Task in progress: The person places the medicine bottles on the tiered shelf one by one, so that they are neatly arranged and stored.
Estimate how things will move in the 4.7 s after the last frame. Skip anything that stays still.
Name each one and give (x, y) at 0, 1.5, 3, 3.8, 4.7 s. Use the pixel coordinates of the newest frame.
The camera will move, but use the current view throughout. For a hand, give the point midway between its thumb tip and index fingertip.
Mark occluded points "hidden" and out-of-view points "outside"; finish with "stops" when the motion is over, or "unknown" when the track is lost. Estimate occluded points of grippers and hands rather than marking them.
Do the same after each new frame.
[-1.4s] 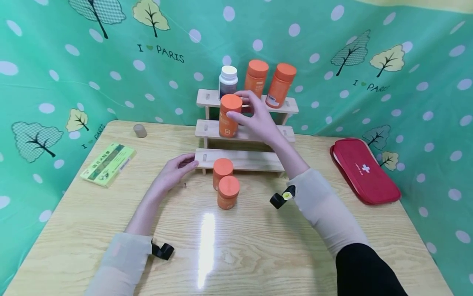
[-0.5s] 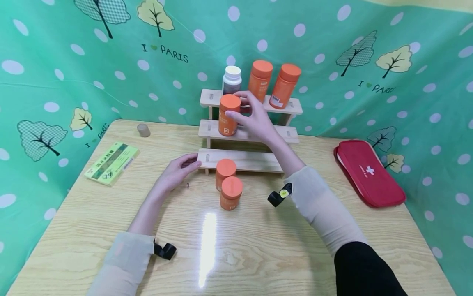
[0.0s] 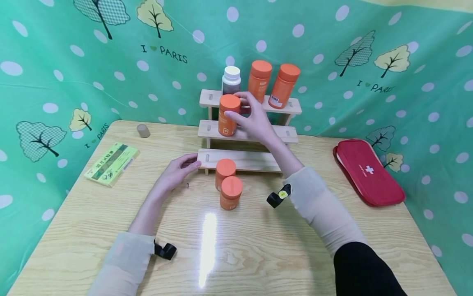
orange medicine bottle: (231, 193) (231, 193) (230, 193) (240, 186) (261, 151)
right hand: (226, 103) (243, 158) (227, 191) (238, 178) (262, 141)

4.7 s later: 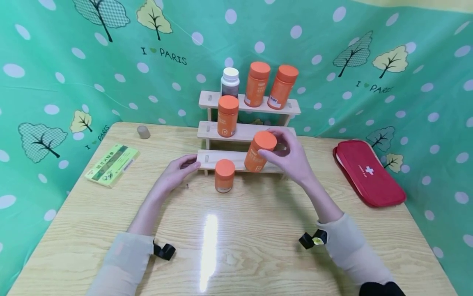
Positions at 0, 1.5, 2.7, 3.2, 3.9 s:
orange medicine bottle: (260, 151) (253, 119) stops
right hand: (260, 141) (253, 105) (253, 106) (267, 110) (266, 136)

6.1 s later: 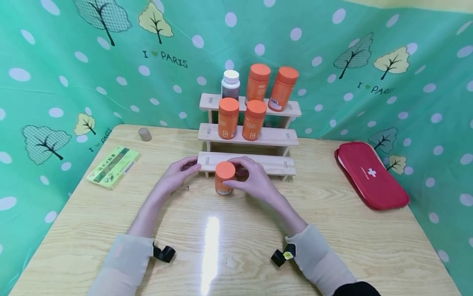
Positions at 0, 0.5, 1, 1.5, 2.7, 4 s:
orange medicine bottle: (225, 178) (229, 175) (244, 162) (262, 151) (281, 124) (278, 122)
right hand: (222, 174) (226, 168) (243, 154) (263, 142) (283, 111) (279, 109)

